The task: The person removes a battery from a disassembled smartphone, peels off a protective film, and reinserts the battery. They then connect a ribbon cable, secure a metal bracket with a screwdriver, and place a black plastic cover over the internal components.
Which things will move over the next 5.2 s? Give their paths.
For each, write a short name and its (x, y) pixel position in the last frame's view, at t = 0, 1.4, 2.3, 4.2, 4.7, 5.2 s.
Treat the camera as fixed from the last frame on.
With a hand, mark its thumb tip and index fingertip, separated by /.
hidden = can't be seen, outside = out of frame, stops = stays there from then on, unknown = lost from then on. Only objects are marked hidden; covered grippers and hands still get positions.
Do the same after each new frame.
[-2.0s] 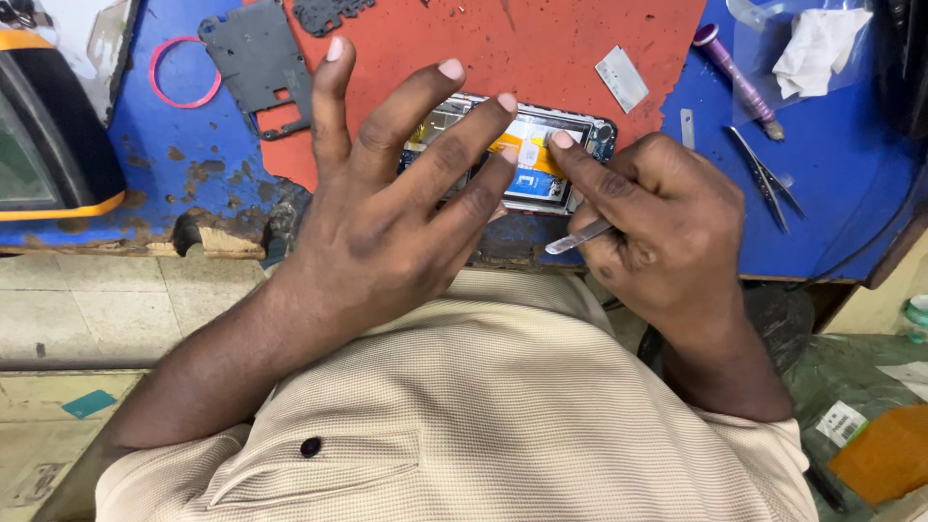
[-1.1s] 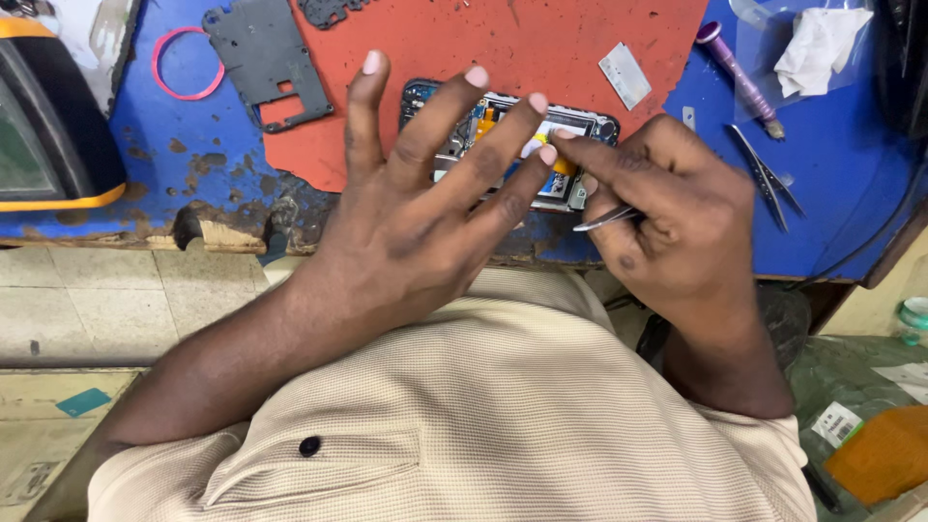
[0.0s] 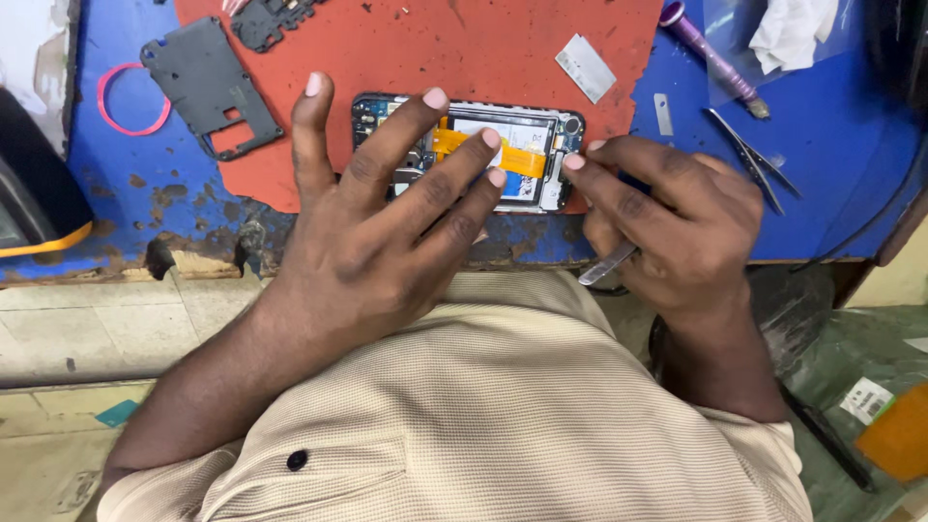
open smartphone with orange ribbon cable: (467, 152) (467, 162) (425, 169) (431, 160) stops
silver tweezers: (621, 254) (609, 245) (576, 267) hidden (682, 176) (682, 176)
small black plastic speaker cover: (271, 17) (271, 17) (271, 17) hidden outside (753, 135)
left hand: (466, 214)/(482, 185) (511, 204)/(521, 172) (467, 212)/(492, 170) (498, 237)/(510, 187) (494, 231)/(517, 182) (492, 199)/(509, 167)
right hand: (586, 191)/(570, 157) (563, 203)/(574, 173) (544, 201)/(541, 183) unknown

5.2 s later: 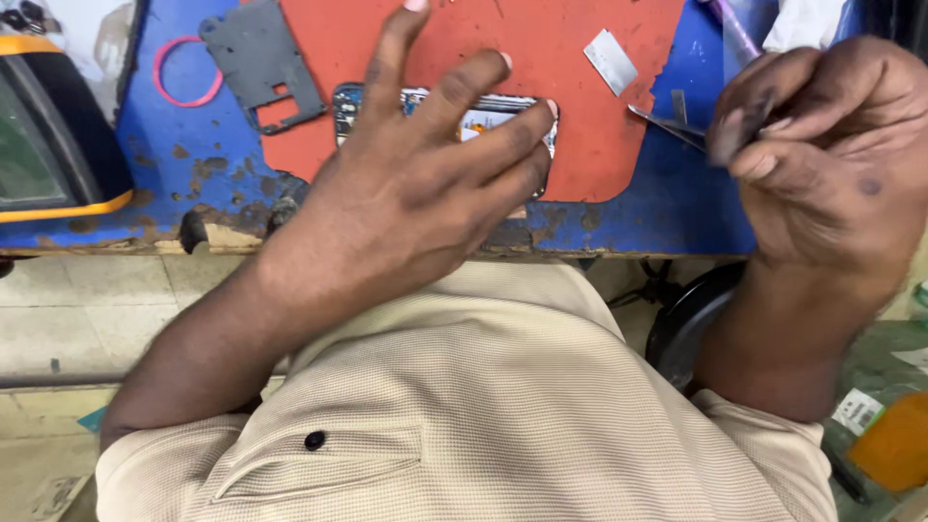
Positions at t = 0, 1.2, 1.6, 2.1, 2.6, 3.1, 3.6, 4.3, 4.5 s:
open smartphone with orange ribbon cable: (445, 142) (434, 146) (435, 149) (433, 149) (434, 149) (437, 149) (438, 153) (431, 152) (429, 155)
small black plastic speaker cover: (740, 128) (534, 165) (532, 165) (530, 163) (530, 158) (530, 156) (529, 165) (524, 157) (519, 162)
left hand: (497, 183)/(514, 153) (505, 202)/(537, 97) (496, 196)/(535, 94) (497, 192)/(536, 91) (492, 185)/(532, 90) (500, 194)/(534, 82) (504, 187)/(534, 95) (455, 213)/(449, 82) (452, 215)/(442, 88)
right hand: (738, 155)/(789, 131) (551, 167)/(574, 130) (541, 163)/(562, 126) (550, 160)/(565, 115) (522, 180)/(563, 128) (522, 179)/(558, 127) (523, 193)/(543, 141) (528, 196)/(527, 108) (530, 194)/(520, 109)

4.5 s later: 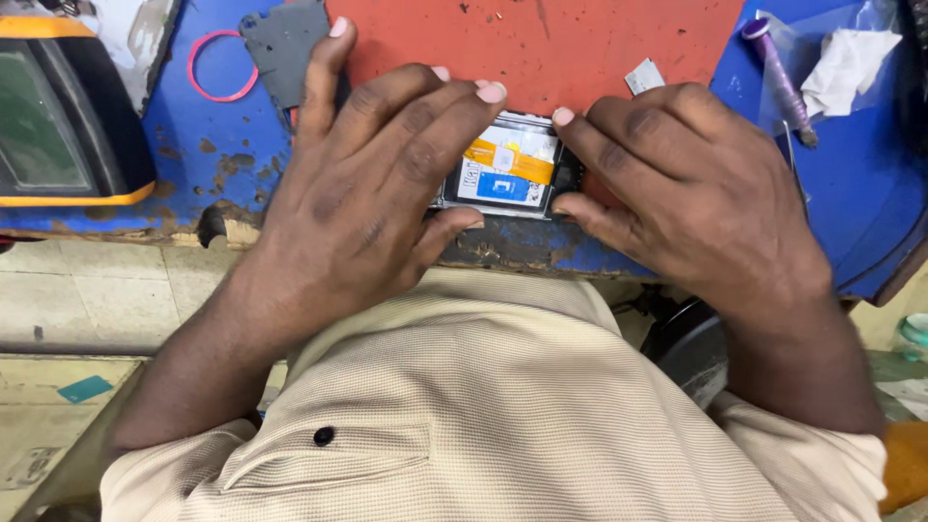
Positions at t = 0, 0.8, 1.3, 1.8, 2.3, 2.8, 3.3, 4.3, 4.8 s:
open smartphone with orange ribbon cable: (470, 158) (481, 155) (494, 158) (481, 170) (493, 163) (502, 198) stops
small black plastic speaker cover: (567, 171) (574, 166) (598, 193) stops
purple screwdriver: (780, 80) (780, 80) (780, 80) hidden hidden hidden hidden (803, 47) outside
left hand: (484, 219)/(493, 93) (476, 213)/(514, 109) (474, 211)/(511, 94) (477, 221)/(518, 99) (492, 213)/(526, 89) (437, 199)/(456, 192) (423, 188)/(460, 188) (401, 60)/(405, 20) (418, 68)/(413, 28)
right hand: (564, 203)/(564, 118) (563, 204)/(572, 99) (841, 108)/(872, 97) (768, 63)/(796, 38) outside (917, 15)/outside outside (817, 88)/(818, 62) (841, 22)/outside

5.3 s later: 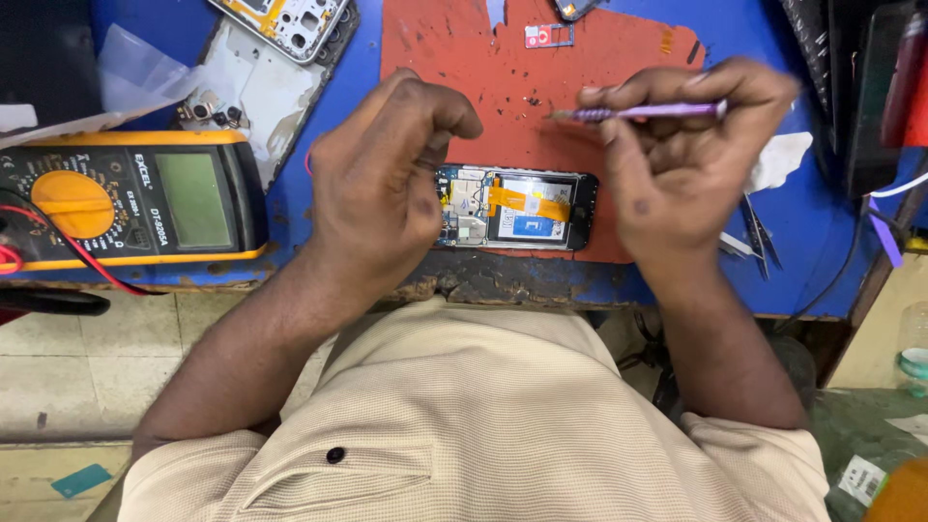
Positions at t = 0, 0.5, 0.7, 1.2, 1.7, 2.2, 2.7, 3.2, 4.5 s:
open smartphone with orange ribbon cable: (515, 207) (515, 207) (515, 207) (515, 207) (515, 207) (515, 207) (515, 207) (500, 182) (500, 183)
purple screwdriver: (641, 112) (650, 127) (656, 153) (656, 162) (655, 169) (648, 171) (671, 175) (651, 190) (627, 191)
left hand: (423, 137)/(457, 123) (503, 150)/(498, 123) (536, 180)/(531, 153) (529, 182)/(525, 163) (540, 182)/(523, 166) (539, 182)/(521, 167) (519, 206)/(537, 139) (546, 243)/(552, 205) (536, 239)/(553, 204)
right hand: (617, 109)/(692, 94) (621, 128)/(711, 112) (628, 153)/(729, 135) (627, 166)/(727, 154) (627, 171)/(728, 163) (624, 173)/(721, 165) (637, 170)/(706, 152) (632, 188)/(676, 192) (598, 197)/(630, 183)

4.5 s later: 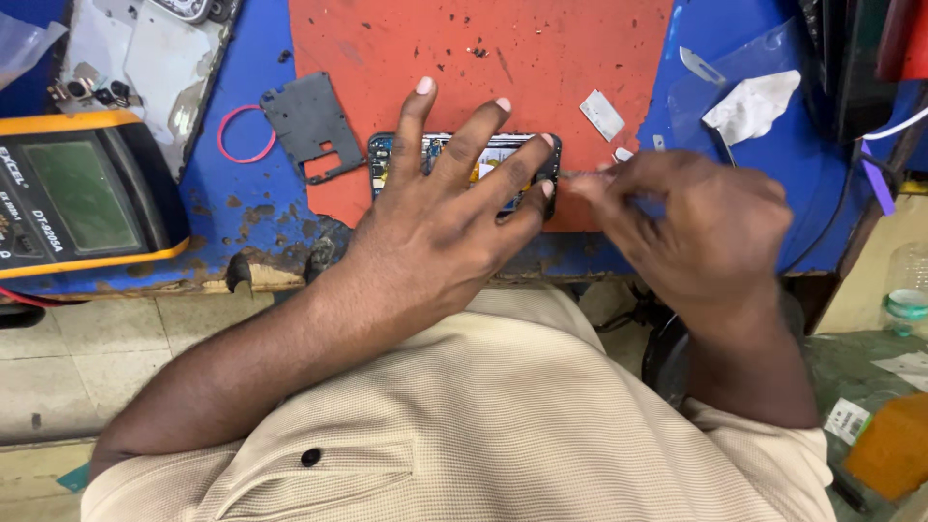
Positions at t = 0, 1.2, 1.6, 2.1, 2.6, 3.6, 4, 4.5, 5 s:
open smartphone with orange ribbon cable: (464, 177) (460, 202) (460, 202) (460, 202) (460, 202) (464, 187) (460, 188) (456, 194) (455, 193)
purple screwdriver: (606, 177) (649, 35) (694, 100) (669, 179) (650, 203) (576, 256) (570, 250) (560, 242) (555, 243)
left hand: (511, 230)/(526, 191) (495, 213)/(508, 174) (494, 173)/(503, 136) (519, 194)/(522, 174) (525, 209)/(522, 180) (501, 224)/(509, 135) stops
right hand: (574, 185)/(609, 169) (618, 50)/outside (650, 106)/(753, 83) (624, 179)/(727, 177) (607, 193)/(699, 185) (558, 236)/(597, 259) (556, 244)/(595, 245) (554, 255)/(596, 246) (548, 253)/(579, 255)

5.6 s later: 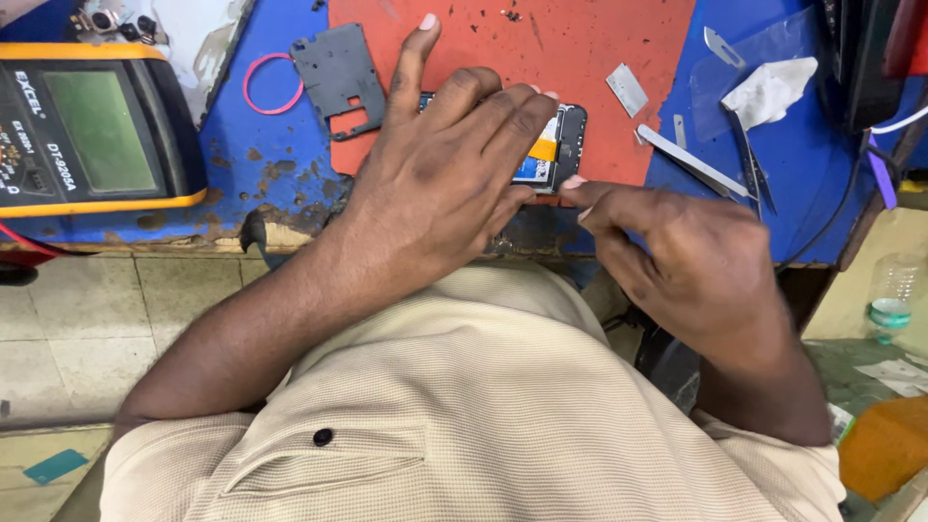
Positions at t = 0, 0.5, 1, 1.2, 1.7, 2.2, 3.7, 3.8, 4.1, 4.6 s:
purple screwdriver: (598, 205) (608, 206) (602, 203) (617, 203) (648, 190) (659, 176) (654, 184) (651, 175) (719, 103) hidden
left hand: (527, 195)/(545, 96) (525, 196)/(547, 95) (527, 192)/(542, 97) (526, 192)/(542, 95) (525, 191)/(544, 95) (526, 191)/(543, 96) (525, 196)/(547, 99) (525, 197)/(549, 98) (519, 179)/(523, 64) (420, 83)/(436, 30)
right hand: (581, 212)/(614, 203) (561, 216)/(618, 185) (592, 198)/(631, 195) (591, 200)/(642, 189) (633, 187)/(675, 183) (632, 165)/(683, 155) (604, 168)/(654, 158) (601, 164)/(657, 150) (653, 128)/(704, 121) outside/(591, 14)

